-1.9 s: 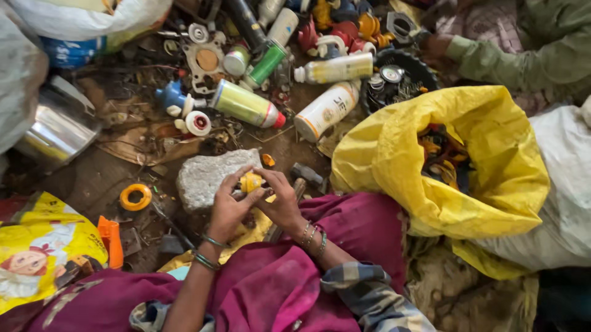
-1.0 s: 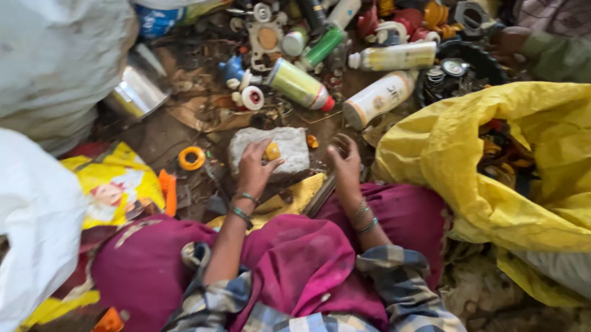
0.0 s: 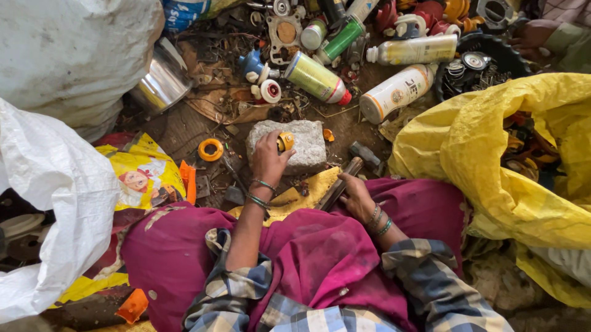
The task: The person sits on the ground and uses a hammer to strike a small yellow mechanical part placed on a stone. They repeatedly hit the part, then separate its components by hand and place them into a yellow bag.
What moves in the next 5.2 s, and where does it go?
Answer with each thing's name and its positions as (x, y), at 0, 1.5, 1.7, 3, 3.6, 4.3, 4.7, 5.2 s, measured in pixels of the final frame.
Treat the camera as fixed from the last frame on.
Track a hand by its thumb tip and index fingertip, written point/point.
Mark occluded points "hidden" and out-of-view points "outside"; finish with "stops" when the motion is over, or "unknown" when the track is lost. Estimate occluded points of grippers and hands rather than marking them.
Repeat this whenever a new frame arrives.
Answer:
hammer with wooden handle: (344, 179) (302, 176) (300, 173) (366, 144) (375, 142) (436, 130) (325, 163) (314, 163)
left hand: (294, 152)/(280, 132) (286, 163)/(277, 138) (286, 162)/(277, 138) (287, 161)/(277, 136) (285, 159)/(277, 134) stops
right hand: (340, 175)/(338, 176) (302, 188)/(308, 154) (297, 183)/(305, 150) (346, 165)/(359, 145) (345, 163)/(352, 149) (356, 162)/(361, 149) (321, 173)/(329, 149) (312, 175)/(316, 159)

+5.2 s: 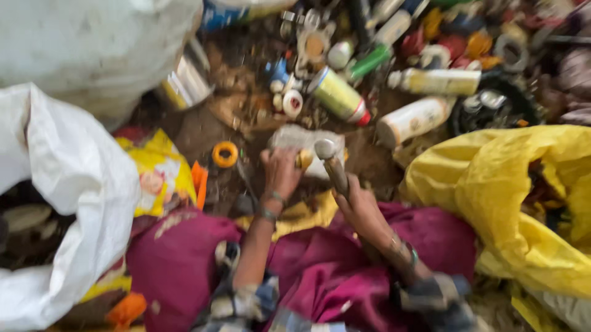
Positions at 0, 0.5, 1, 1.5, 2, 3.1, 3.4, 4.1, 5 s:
small yellow mechanical part: (303, 160) (299, 160) (296, 152) (281, 142) (279, 150) (338, 183) (321, 175) (326, 184) (342, 164)
hammer with wooden handle: (341, 183) (481, 179) (359, 175) (387, 161) (378, 197) (364, 206) stops
left hand: (303, 168)/(302, 146) (302, 174)/(299, 151) (304, 164)/(294, 141) (290, 147)/(285, 131) (288, 145)/(279, 143) (334, 175)/(335, 177) (322, 158)/(325, 161) (317, 154)/(321, 143) (336, 169)/(338, 155)
right hand: (336, 194)/(342, 178) (375, 194)/(384, 175) (351, 182)/(358, 162) (381, 175)/(381, 170) (382, 179)/(371, 183) (353, 184)/(358, 170) (566, 193)/(562, 165) (345, 182)/(338, 168) (361, 171)/(355, 164)

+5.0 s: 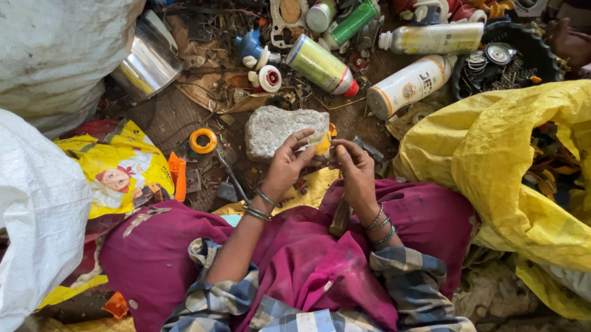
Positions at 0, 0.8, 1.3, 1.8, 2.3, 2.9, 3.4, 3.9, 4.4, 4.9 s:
small yellow mechanical part: (319, 143) (320, 152) (321, 152) (313, 156) (257, 123) (272, 125) (278, 138) stops
hammer with wooden handle: (353, 186) (353, 186) (353, 186) (353, 186) (353, 186) (353, 186) (351, 185) (346, 190) (347, 181) (343, 178)
left hand: (312, 149)/(314, 133) (304, 142)/(322, 142) (321, 154)/(321, 137) (324, 168)/(312, 139) (273, 132)/(255, 111) (285, 138)/(269, 115) (283, 150)/(274, 128) stops
right hand: (340, 149)/(334, 142) (338, 151)/(328, 145) (336, 151)/(329, 147) (330, 153)/(324, 150) (402, 140)/(400, 138) (401, 135)/(403, 126) (369, 155)/(380, 146) (368, 154)/(412, 142) (358, 161)/(368, 156) (352, 158)/(352, 159)

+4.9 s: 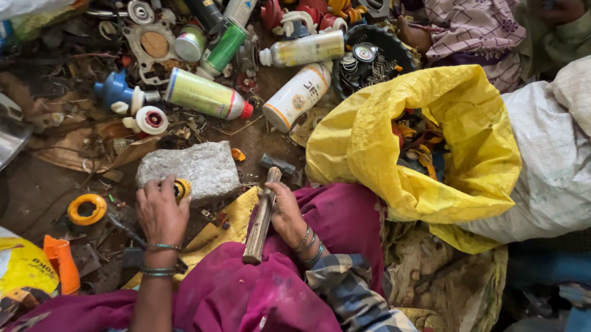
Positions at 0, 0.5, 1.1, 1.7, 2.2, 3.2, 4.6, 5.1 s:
hammer with wooden handle: (265, 205) (261, 204) (262, 204) (260, 203) (266, 192) stops

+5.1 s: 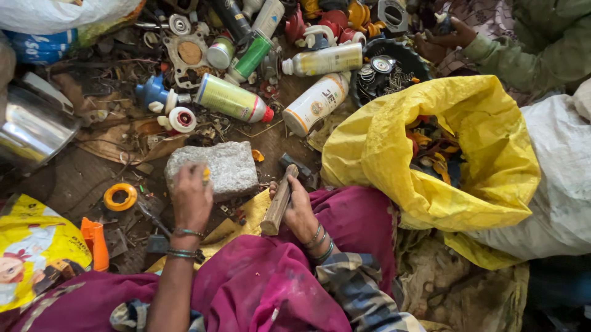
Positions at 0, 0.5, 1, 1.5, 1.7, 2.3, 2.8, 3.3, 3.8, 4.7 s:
hammer with wooden handle: (282, 193) (285, 195) (286, 193) (286, 194) (290, 195) (282, 199) (243, 225) (243, 221) (259, 213) (251, 219)
left hand: (212, 184)/(205, 164) (220, 188)/(208, 173) (214, 187)/(205, 169) (220, 190)/(206, 167) (218, 192)/(200, 168) (216, 194)/(197, 174) (211, 192)/(198, 174) (215, 195)/(199, 176) (218, 191)/(197, 170) (213, 191)/(208, 165)
right hand: (290, 176)/(278, 180) (292, 177)/(279, 181) (294, 175)/(282, 180) (293, 173)/(281, 178) (295, 171)/(283, 175) (276, 201)/(277, 189) (241, 234)/(242, 195) (245, 229)/(249, 189) (252, 223)/(261, 185) (245, 223)/(251, 192)

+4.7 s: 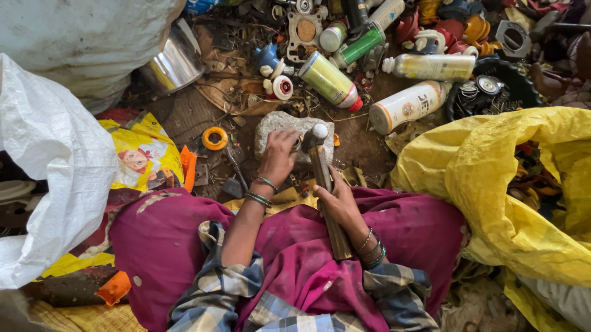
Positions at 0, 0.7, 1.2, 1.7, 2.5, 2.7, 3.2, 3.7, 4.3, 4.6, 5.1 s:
small yellow mechanical part: (296, 145) (295, 142) (298, 137) (291, 138) (290, 139) (290, 139) (291, 133) (291, 129) (295, 130) stops
small red and white plastic piece: hidden hidden hidden hidden hidden hidden hidden hidden (366, 141) (345, 155) (336, 154)
left hand: (293, 153)/(298, 129) (293, 152)/(294, 130) (298, 149)/(299, 125) (285, 150)/(296, 125) (295, 150)/(289, 122) (297, 148)/(289, 123) (301, 131)/(289, 117) (300, 128)/(290, 116) (327, 143)/(327, 131) (340, 160)/(343, 143) (335, 157)/(336, 145)
right hand: (315, 188)/(326, 164) (315, 188)/(317, 172) (309, 183)/(312, 167) (314, 178)/(314, 165) (319, 169)/(314, 163) (338, 162)/(333, 154) (372, 84)/(371, 76) (366, 82)/(363, 80) (373, 138)/(368, 133) (351, 148)/(343, 154) (344, 150)/(336, 152)

